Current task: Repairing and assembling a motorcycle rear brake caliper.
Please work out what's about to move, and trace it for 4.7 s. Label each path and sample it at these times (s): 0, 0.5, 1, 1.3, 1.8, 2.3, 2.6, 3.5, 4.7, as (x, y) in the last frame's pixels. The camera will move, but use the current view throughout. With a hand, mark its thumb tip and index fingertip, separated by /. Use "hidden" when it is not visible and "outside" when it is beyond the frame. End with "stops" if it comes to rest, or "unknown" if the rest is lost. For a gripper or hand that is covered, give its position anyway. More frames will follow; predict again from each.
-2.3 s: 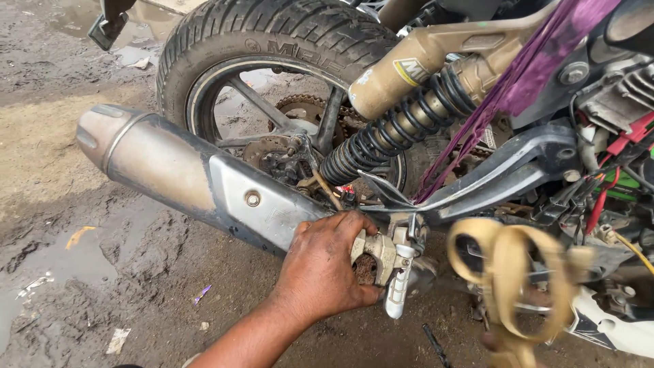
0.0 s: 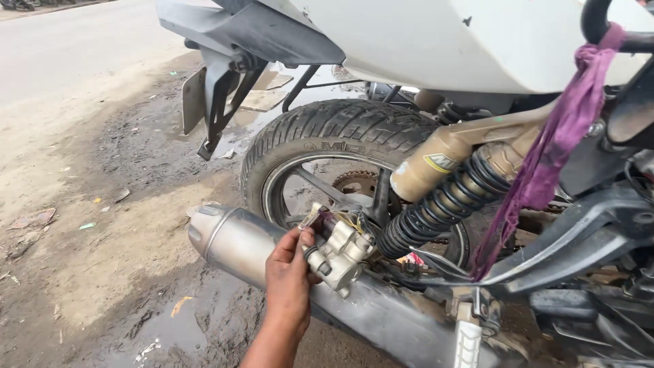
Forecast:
metal brake caliper: (338, 250) (318, 243) (317, 245) (315, 247) (319, 248) (319, 248) (315, 244) (316, 247) (380, 293)
left hand: (304, 233)/(312, 228) (281, 219)/(306, 233) (279, 221)/(307, 240) (275, 224)/(305, 243) (282, 224)/(310, 242) (281, 225)/(310, 241) (279, 223)/(307, 241) (285, 225)/(308, 237) (388, 326)/(366, 263)

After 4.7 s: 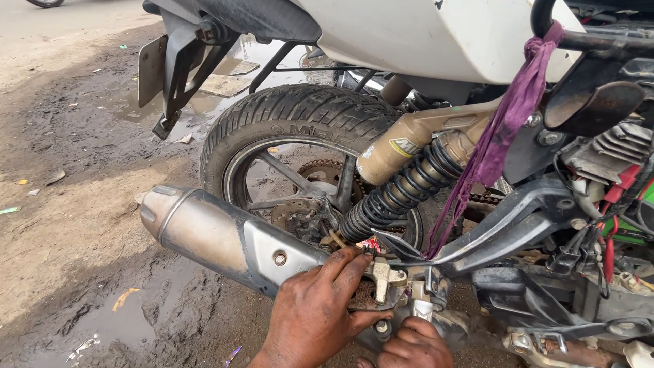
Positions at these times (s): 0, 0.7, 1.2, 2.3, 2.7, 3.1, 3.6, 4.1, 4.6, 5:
metal brake caliper: (376, 285) (381, 299) (384, 298) (377, 286) (383, 293) (386, 294) (384, 293) (388, 307) (375, 300) (364, 289)
rusty brake pad: (364, 293) (378, 307) (380, 304) (424, 322) hidden hidden hidden (431, 334) (428, 335) (425, 337)
left hand: (384, 317)/(363, 255) (350, 315)/(358, 265) (352, 322)/(349, 287) (352, 311)/(336, 291) (355, 313)/(335, 300) (358, 317)/(335, 303) (363, 331)/(369, 252) (367, 344)/(375, 265) (340, 342)/(357, 269) (339, 337)/(364, 268)
right hand: (371, 362)/(390, 365) (410, 365)/outside (398, 329)/(427, 293) (410, 340)/(436, 302) (340, 362)/(369, 348) (373, 352)/(381, 349) (373, 355)/(385, 319) outside/(414, 361) outside/(388, 332) outside/(429, 318)

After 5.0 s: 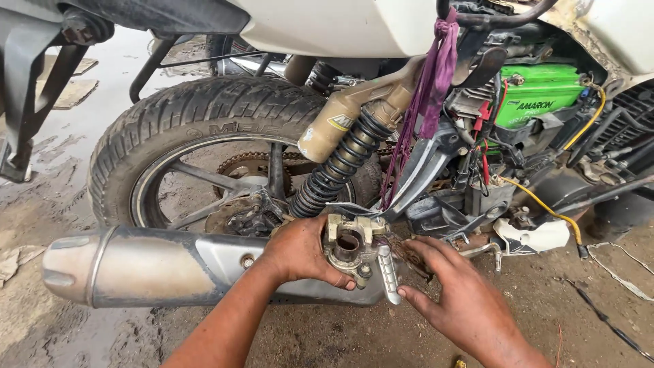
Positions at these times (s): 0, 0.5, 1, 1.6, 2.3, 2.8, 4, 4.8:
metal brake caliper: (349, 245) (350, 234) (356, 257) (355, 263) (353, 266) (353, 273) (341, 262) (343, 265)
rusty brake pad: (411, 257) (406, 241) (410, 249) (401, 264) (393, 291) (399, 282) (368, 294) (364, 294)
left hand: (349, 291)/(339, 230) (352, 278)/(352, 228) (328, 230)/(347, 226) (341, 240)/(341, 235) (356, 299)/(338, 235) (354, 303)/(341, 241) (353, 289)/(324, 232) (351, 288)/(329, 232)
right hand: (400, 293)/(407, 242) (415, 260)/(413, 233) (420, 264)/(420, 238) (401, 282)/(410, 252) (385, 310)/(400, 281) (384, 305)/(394, 258) (376, 288)/(379, 249) (364, 328)/(369, 236)

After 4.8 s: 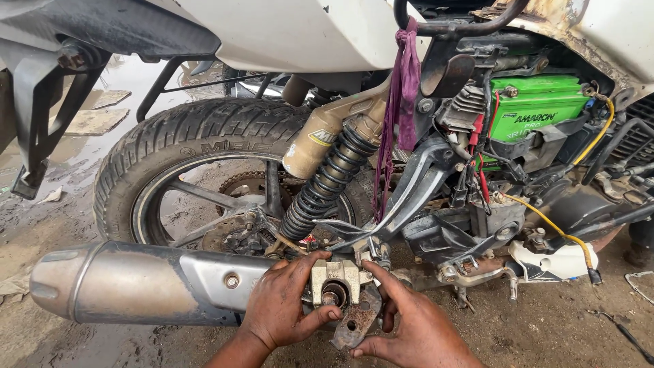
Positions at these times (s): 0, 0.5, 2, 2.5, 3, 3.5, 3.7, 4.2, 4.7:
rusty brake pad: (357, 319) (352, 313) (345, 297) (345, 296) (344, 289) (346, 289) stops
left hand: (342, 312)/(323, 252) (335, 316)/(327, 242) (325, 294)/(334, 250) (333, 315)/(325, 254) (322, 304)/(313, 276) (326, 304)/(315, 277) (328, 310)/(319, 282) (325, 302)/(317, 276) (319, 305)/(318, 281)
right hand: (355, 356)/(366, 257) (340, 343)/(361, 265) (339, 331)/(344, 302) (343, 324)/(352, 279) (352, 315)/(362, 256) (356, 315)/(363, 255) (359, 318)/(363, 253) (356, 315)/(359, 253) (350, 315)/(361, 254)

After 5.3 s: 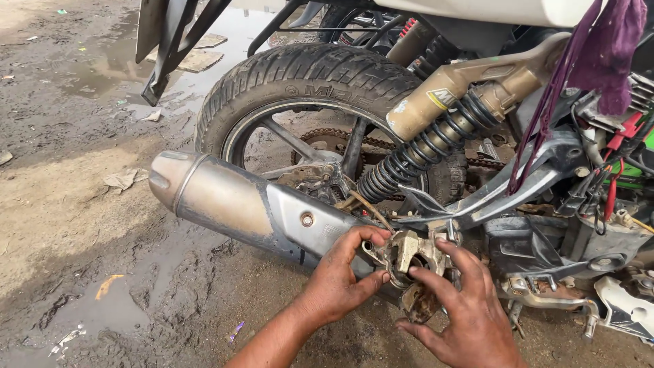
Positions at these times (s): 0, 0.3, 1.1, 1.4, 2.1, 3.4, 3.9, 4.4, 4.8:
metal brake caliper: (414, 258) (419, 265) (381, 195) (392, 200) (398, 194) (374, 201) (409, 241) (407, 241) (400, 221)
rusty brake pad: (421, 300) (438, 309) (378, 179) (394, 176) (397, 176) (359, 190) (407, 261) (397, 247) (378, 223)
left hand: (387, 277)/(382, 246) (416, 289)/(407, 216) (371, 181)/(364, 160) (381, 180)/(368, 168) (392, 156)/(374, 165) (374, 147)/(376, 187) (412, 221)/(390, 215) (403, 200)/(391, 219) (374, 171)/(395, 205)
right hand: (406, 332)/(425, 257) (448, 338)/(448, 315) (462, 292)/(469, 256) (434, 278)/(449, 231) (396, 249)/(433, 179) (381, 258)/(403, 191) (394, 283)/(426, 258) (385, 284)/(398, 269) (377, 270)/(389, 253)

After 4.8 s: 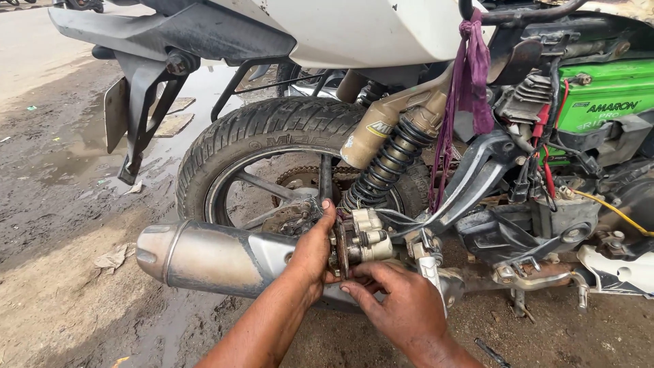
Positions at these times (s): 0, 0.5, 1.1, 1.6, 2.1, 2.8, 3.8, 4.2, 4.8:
metal brake caliper: (362, 241) (350, 231) (351, 232) (339, 233) (341, 208) (343, 216) (342, 217) (342, 217) (322, 258)
rusty brake pad: (341, 248) (327, 238) (328, 239) (319, 230) (324, 207) (331, 218) (330, 219) (329, 222) (304, 255)
left hand: (327, 203)/(356, 228) (317, 195)/(349, 218) (319, 194)/(348, 226) (308, 190)/(337, 217) (317, 240)/(304, 186) (327, 253)/(307, 194) (324, 252)/(305, 196) (332, 257)/(305, 199) (306, 267)/(276, 210)
right hand: (346, 290)/(356, 273) (322, 279)/(335, 265) (338, 278)/(348, 265) (345, 262)/(355, 201) (353, 226)/(363, 194) (361, 235)/(368, 200) (355, 237)/(363, 199) (358, 238)/(363, 196) (387, 281)/(389, 239)

